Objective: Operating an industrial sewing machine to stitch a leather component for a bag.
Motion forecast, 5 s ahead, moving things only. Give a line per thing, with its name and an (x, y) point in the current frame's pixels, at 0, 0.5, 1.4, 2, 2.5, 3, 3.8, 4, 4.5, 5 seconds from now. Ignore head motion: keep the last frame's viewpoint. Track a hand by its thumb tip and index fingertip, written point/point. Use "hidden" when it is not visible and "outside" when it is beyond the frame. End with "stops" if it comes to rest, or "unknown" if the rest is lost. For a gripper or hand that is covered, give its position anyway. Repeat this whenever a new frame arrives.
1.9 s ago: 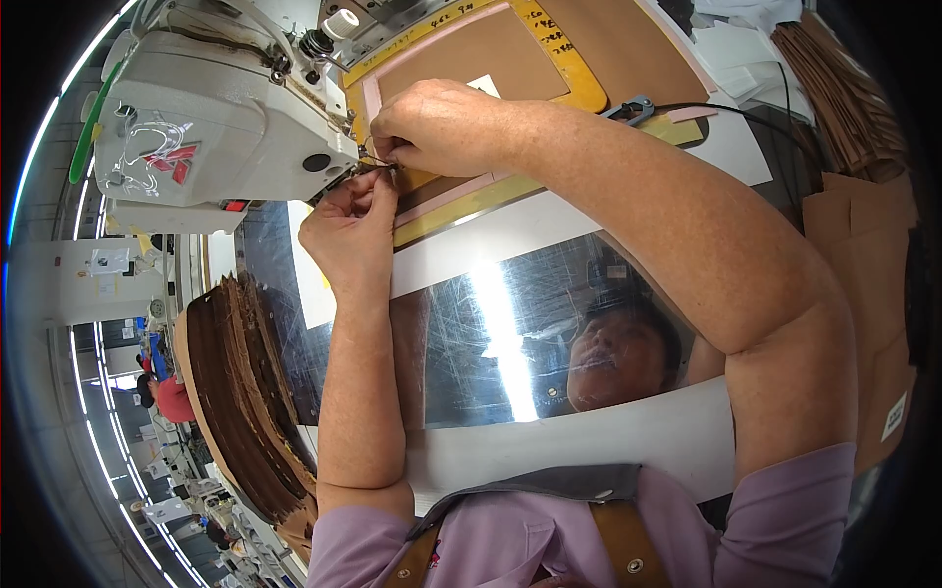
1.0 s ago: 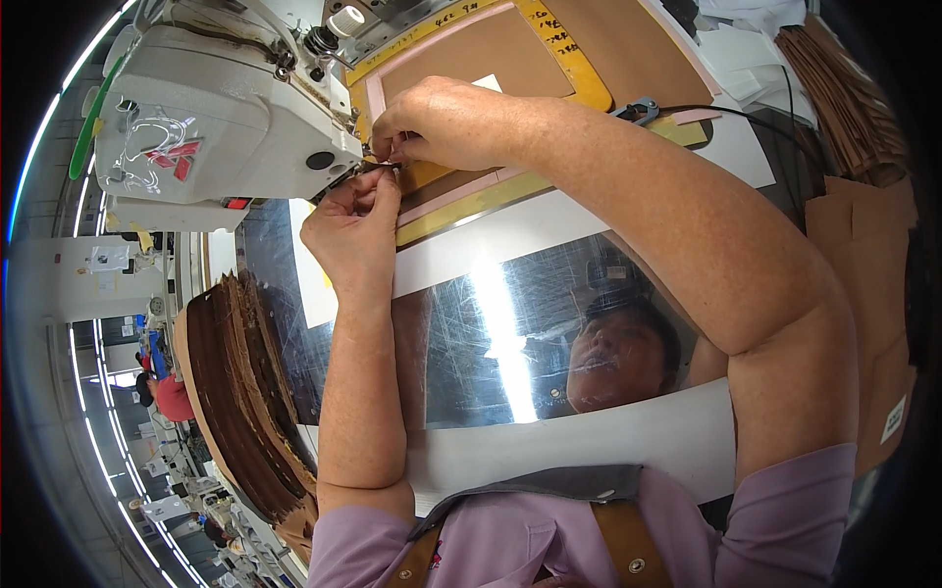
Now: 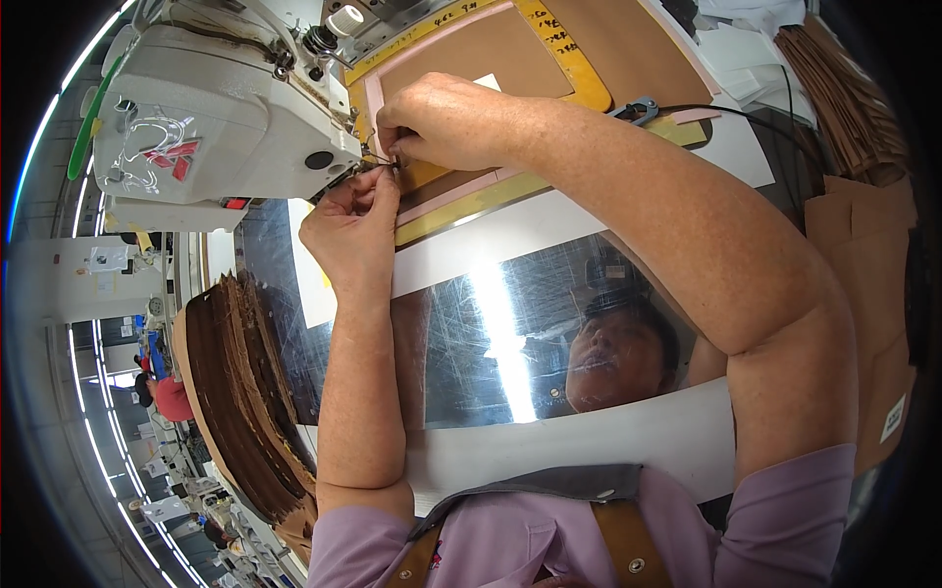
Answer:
thin sewing thread: (390, 162) (397, 168) (412, 236) (406, 226) (406, 229) (412, 174) (405, 155) (403, 154) (408, 149) (408, 143)
left hand: (385, 176)/(381, 172) (403, 184)/(397, 178) (463, 428)/(467, 414) (421, 485)/(447, 478) (418, 482)/(455, 476) (431, 201)/(428, 191) (399, 178)/(396, 179) stops
right hand: (403, 144)/(395, 141) (414, 154)/(399, 148) (402, 135)/(415, 129) (406, 139)/(420, 131) (406, 136)/(416, 132) (405, 136)/(419, 126) (406, 134)/(419, 127) (401, 135)/(417, 127) (407, 133)/(423, 127) (408, 129)/(423, 122)

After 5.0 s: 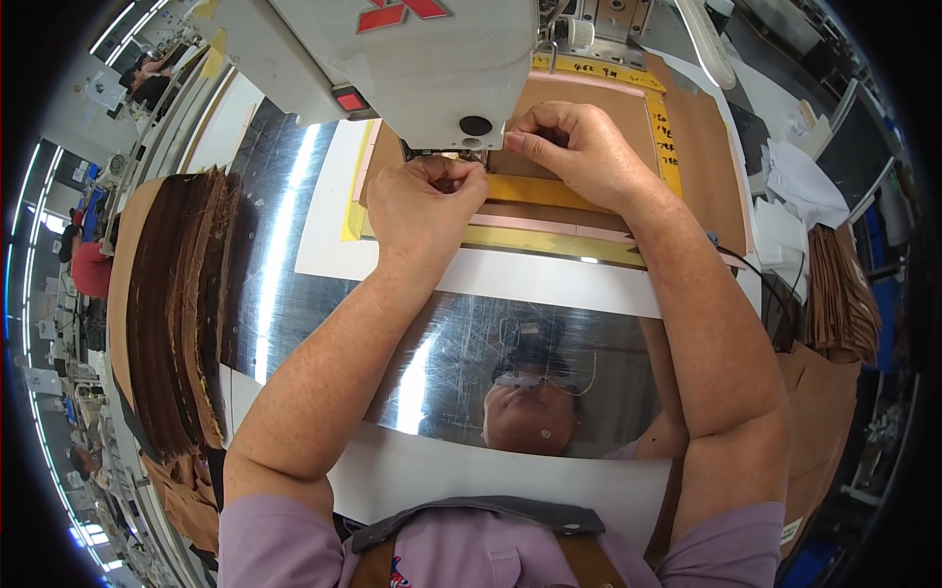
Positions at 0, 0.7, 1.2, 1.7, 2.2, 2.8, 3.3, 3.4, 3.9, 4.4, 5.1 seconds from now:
thin sewing thread: (496, 151) (492, 159) (481, 164) (483, 166) (484, 173) (489, 167) (490, 168) (489, 168) (495, 160) stops
right hand: (509, 141)/(517, 142) (508, 146)/(515, 146) (493, 158)/(504, 149) (493, 167)/(499, 156) (493, 171)/(502, 160) (516, 171)/(517, 162) (514, 167)/(515, 161) (513, 167)/(515, 160) (529, 151)/(525, 146) (528, 146)/(532, 138) (526, 147)/(526, 138)

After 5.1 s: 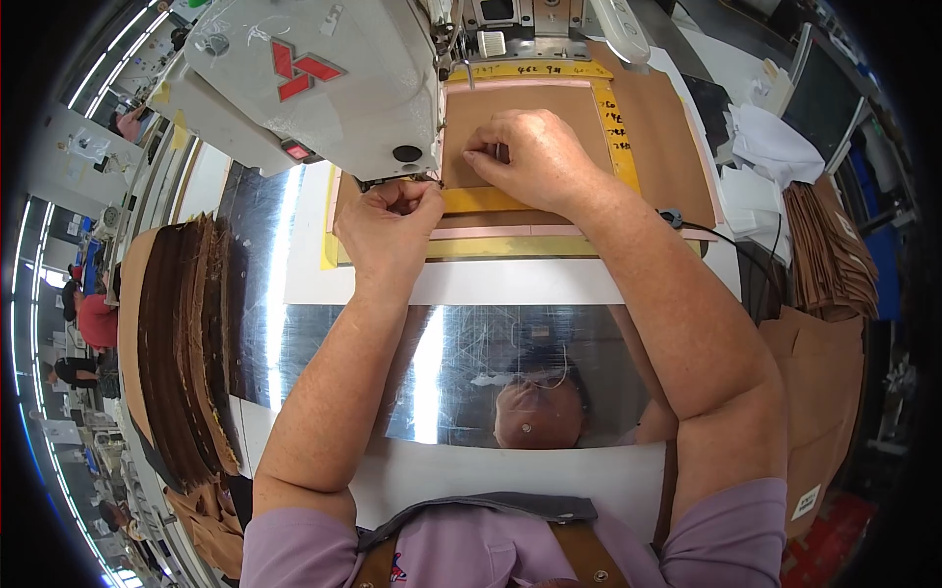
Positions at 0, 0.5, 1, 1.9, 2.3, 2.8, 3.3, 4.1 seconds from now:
thin sewing thread: (452, 169) (438, 181) stops
right hand: (477, 157)/(478, 148) (451, 178)/(437, 165) (450, 176)/(440, 165) (450, 173)/(442, 166) (449, 174)/(438, 163) stops

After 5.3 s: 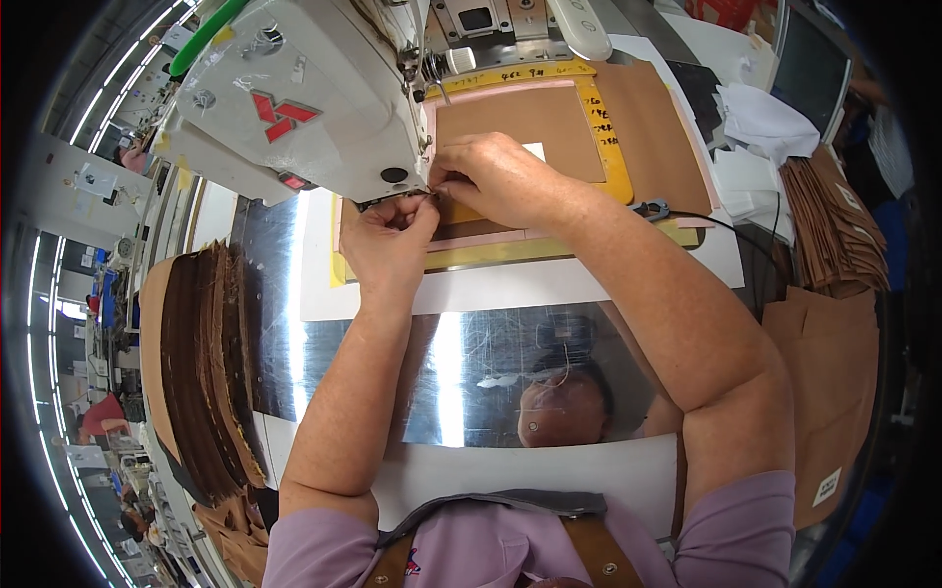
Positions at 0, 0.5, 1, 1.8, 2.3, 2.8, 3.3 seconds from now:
thin sewing thread: (433, 193) (429, 189) (425, 191) (424, 192) (424, 191) (432, 163) (436, 168)
right hand: (450, 187)/(441, 179) (446, 185)/(438, 176) (445, 190)/(435, 180) (441, 185)/(433, 175) (444, 184)/(434, 175) (442, 130)/(449, 129) (444, 141)/(451, 137)

